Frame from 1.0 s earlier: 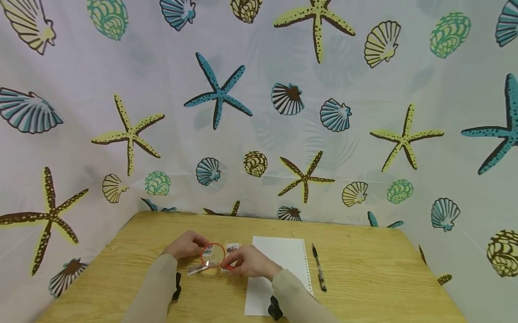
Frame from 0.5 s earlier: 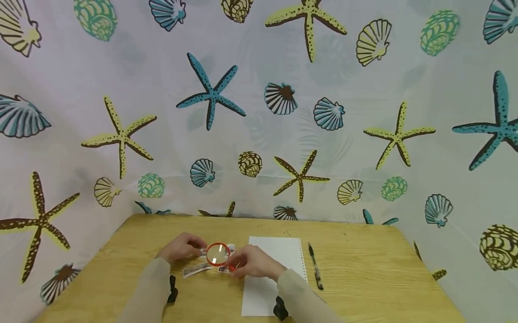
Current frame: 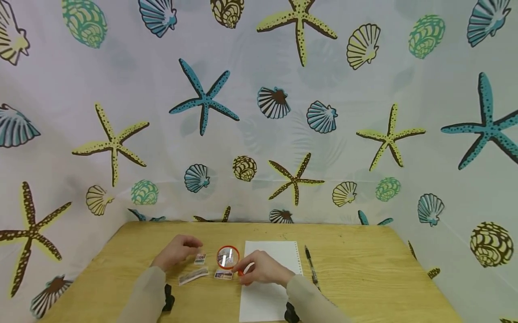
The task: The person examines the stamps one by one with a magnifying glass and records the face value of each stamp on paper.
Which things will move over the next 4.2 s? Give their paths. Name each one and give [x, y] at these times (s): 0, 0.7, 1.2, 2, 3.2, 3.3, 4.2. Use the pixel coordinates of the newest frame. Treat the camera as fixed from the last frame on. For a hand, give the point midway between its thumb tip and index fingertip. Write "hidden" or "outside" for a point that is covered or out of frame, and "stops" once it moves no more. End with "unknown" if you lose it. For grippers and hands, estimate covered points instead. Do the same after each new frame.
orange-red magnifying glass: [230, 260] [256, 251] [270, 249] [296, 245] [323, 252] [325, 253] [335, 256]
left hand: [194, 239] [216, 235] [228, 238] [240, 247] [243, 258] stops
right hand: [225, 263] [245, 257] [257, 254] [279, 250] [302, 255] [304, 255] [312, 257]

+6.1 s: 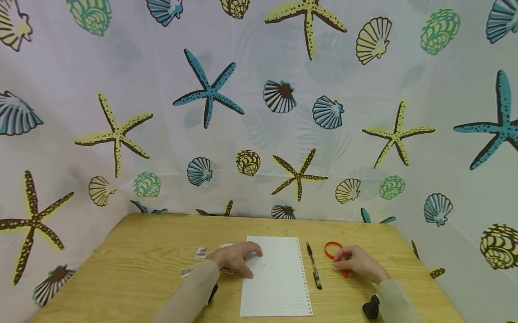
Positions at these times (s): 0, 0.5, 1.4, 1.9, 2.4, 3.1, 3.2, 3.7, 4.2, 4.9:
black pen: [314, 266] [314, 266] [314, 266] [316, 267] [315, 265] [317, 267] [317, 267] [310, 254] [303, 254] [300, 250]
right hand: [312, 252] [304, 247] [290, 251] [291, 255] [291, 254] [293, 253] [292, 252] [286, 240] [282, 236] [274, 240]

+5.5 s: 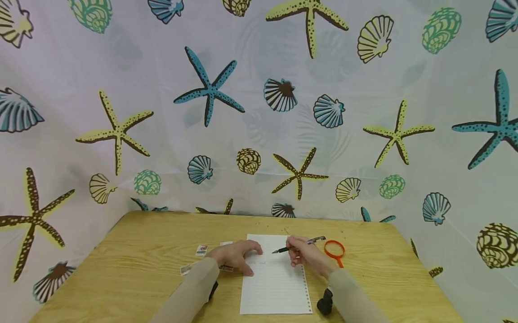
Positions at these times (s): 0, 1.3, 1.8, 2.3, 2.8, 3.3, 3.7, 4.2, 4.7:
right hand: [270, 235] [261, 245] stops

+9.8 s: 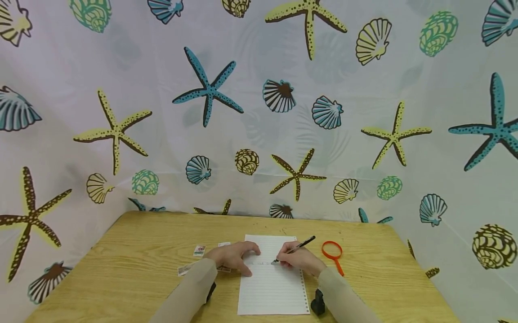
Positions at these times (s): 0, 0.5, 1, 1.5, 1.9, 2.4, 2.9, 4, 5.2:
black pen: [294, 249] [295, 247] [297, 245] [297, 251] [294, 258] [295, 259] [302, 259] [312, 263] [312, 264]
right hand: [263, 248] [264, 246] [264, 238] [267, 238] [272, 232] [274, 237] [279, 238] [288, 245] [289, 247]

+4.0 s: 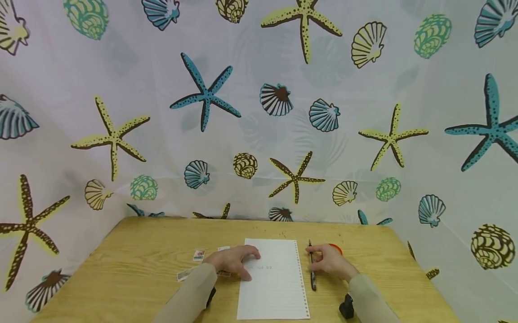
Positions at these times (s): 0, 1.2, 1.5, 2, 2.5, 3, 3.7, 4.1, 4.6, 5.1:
left hand: [244, 257] [244, 257] [243, 258] [244, 258] [243, 253] [241, 244] [231, 237] [224, 235] [218, 234] [213, 235]
right hand: [288, 248] [289, 249] [288, 250] [290, 246] [298, 244] [306, 248] [311, 256] [310, 258] [311, 256] [308, 253]

